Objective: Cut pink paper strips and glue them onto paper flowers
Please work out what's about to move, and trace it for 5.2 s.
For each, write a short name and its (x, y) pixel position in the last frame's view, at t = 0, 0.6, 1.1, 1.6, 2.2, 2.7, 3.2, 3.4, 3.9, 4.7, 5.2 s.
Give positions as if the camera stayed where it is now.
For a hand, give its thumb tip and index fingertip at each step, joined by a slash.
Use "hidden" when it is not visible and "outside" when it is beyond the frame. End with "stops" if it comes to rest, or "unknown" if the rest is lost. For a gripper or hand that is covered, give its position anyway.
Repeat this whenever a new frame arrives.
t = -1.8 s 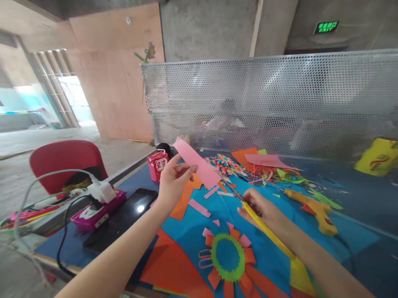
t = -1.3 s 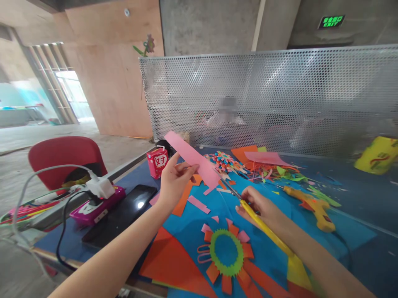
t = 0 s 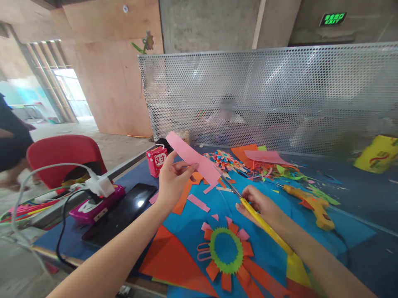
wide pink paper strip: (193, 159) (195, 160) (198, 162) (199, 162) (205, 167) (207, 169) (209, 172) (208, 170) (212, 174) (214, 176) (214, 179)
left hand: (199, 165)/(188, 149) (199, 165)/(189, 151) (201, 166)/(191, 153) (202, 167)/(193, 154) (207, 171)/(197, 156) (208, 172)/(197, 155) (209, 174)/(198, 156) (209, 174)/(198, 157) (213, 177)/(202, 160) (216, 180)/(205, 164) (217, 182)/(207, 165)

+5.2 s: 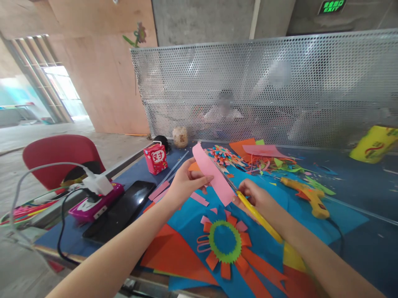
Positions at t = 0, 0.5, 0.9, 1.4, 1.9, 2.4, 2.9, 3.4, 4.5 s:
wide pink paper strip: (212, 174) (212, 174) (211, 173) (212, 175) (183, 181) (188, 171) stops
yellow-handled scissors: (240, 195) (240, 195) (240, 195) (244, 188) (248, 183) (249, 180) (251, 177) (253, 175) (266, 167)
left hand: (215, 177)/(205, 160) (215, 177)/(205, 160) (213, 176)/(204, 159) (215, 180)/(204, 157) (187, 176)/(183, 160) (217, 197)/(226, 180) (219, 187)/(225, 176) (222, 188)/(222, 168) (208, 187)/(206, 167)
right hand: (231, 198)/(240, 197) (231, 198)/(241, 197) (231, 199)/(240, 197) (235, 187)/(244, 190) (241, 183)/(252, 185) (245, 181)/(256, 183) (247, 177)/(257, 179) (249, 173)/(260, 177) (262, 166)/(274, 170)

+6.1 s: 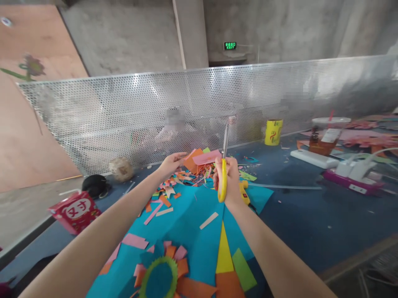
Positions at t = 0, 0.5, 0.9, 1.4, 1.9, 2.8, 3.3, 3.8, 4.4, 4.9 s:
wide pink paper strip: (114, 252) (114, 252) (114, 252) (78, 260) (43, 257) (53, 237) (106, 227) (71, 233) (90, 235) (84, 238)
yellow-handled scissors: (224, 164) (222, 164) (204, 176) (199, 185) (194, 190) (184, 210) (183, 208) stops
right hand: (217, 158)/(221, 164) (215, 159)/(220, 164) (195, 176)/(205, 177) (192, 187)/(201, 186) (186, 192)/(196, 190) (178, 214)/(185, 207) (172, 211)/(184, 206) (171, 215)/(183, 207) (173, 211)/(183, 205) (173, 210)/(185, 206)

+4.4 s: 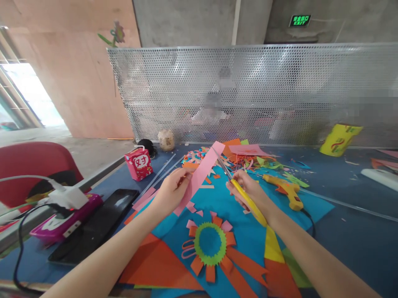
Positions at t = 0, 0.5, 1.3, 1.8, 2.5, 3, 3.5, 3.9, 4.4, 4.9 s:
wide pink paper strip: (200, 176) (199, 177) (194, 176) (192, 180) (180, 183) (179, 176) (140, 158) (154, 160) stops
yellow-handled scissors: (235, 184) (236, 184) (234, 185) (234, 184) (231, 187) (227, 188) (226, 194) (225, 198) stops
left hand: (189, 175)/(196, 172) (188, 174)/(195, 172) (179, 174)/(191, 169) (181, 176)/(193, 171) (189, 173)/(190, 166) (187, 167)/(186, 170) (164, 155)/(161, 156) (169, 157)/(167, 159) stops
right hand: (224, 186)/(232, 184) (225, 184)/(234, 185) (224, 186)/(234, 187) (223, 187)/(233, 186) (221, 188)/(232, 188) (216, 192)/(228, 189) (217, 199)/(225, 194) (216, 205)/(225, 199) stops

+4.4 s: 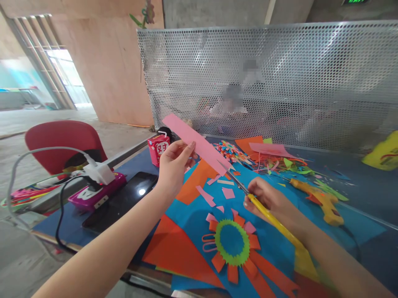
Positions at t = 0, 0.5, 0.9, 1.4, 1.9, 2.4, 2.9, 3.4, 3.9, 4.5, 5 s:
wide pink paper strip: (197, 144) (197, 144) (196, 143) (198, 145) (201, 146) (201, 147) (203, 148) (202, 148) (204, 149) stops
left hand: (195, 144)/(192, 146) (196, 144)/(193, 146) (196, 144)/(193, 146) (198, 145)/(193, 148) (199, 147)/(196, 149) (198, 146)/(195, 149) (201, 147)/(197, 150) (201, 147)/(197, 149) (202, 148)/(199, 151) stops

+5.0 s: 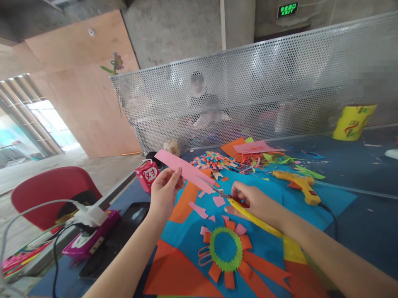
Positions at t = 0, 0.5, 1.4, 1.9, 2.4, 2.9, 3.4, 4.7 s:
left hand: (182, 170)/(180, 173) (183, 170)/(182, 173) (184, 170)/(182, 173) (185, 171)/(184, 174) (187, 173)/(184, 177) (188, 173)/(186, 178) (189, 174)/(188, 177) unknown

